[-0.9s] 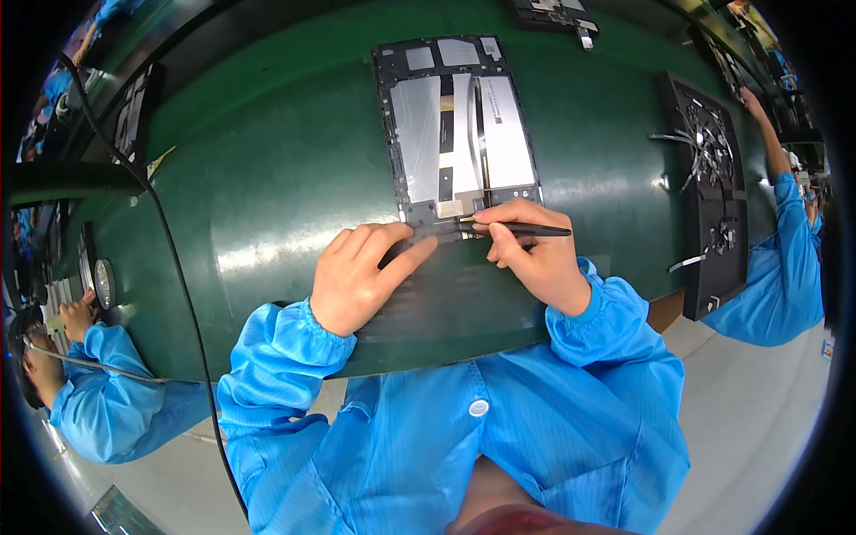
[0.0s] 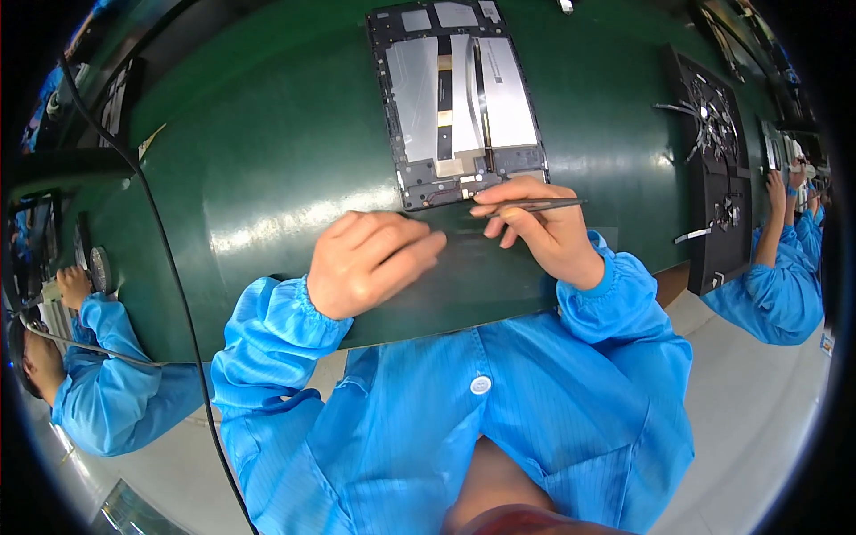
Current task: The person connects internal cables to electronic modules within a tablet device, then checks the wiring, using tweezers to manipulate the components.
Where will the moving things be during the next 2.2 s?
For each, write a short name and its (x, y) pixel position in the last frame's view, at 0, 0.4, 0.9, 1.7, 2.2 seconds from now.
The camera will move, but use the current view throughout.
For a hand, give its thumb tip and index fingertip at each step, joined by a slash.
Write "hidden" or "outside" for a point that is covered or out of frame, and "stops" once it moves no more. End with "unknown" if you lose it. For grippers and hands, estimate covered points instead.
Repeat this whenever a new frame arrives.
black tweezers: (530, 205) (526, 229) (519, 217) (535, 177) (458, 133)
left hand: (412, 251)/(430, 231) (432, 289)/(461, 274) (442, 301)/(468, 273) (442, 291)/(467, 269) (395, 222)/(404, 205)
right hand: (493, 218)/(479, 206) (501, 240)/(508, 227) (496, 227)/(504, 217) (513, 179)/(519, 175) (434, 131)/(444, 134)

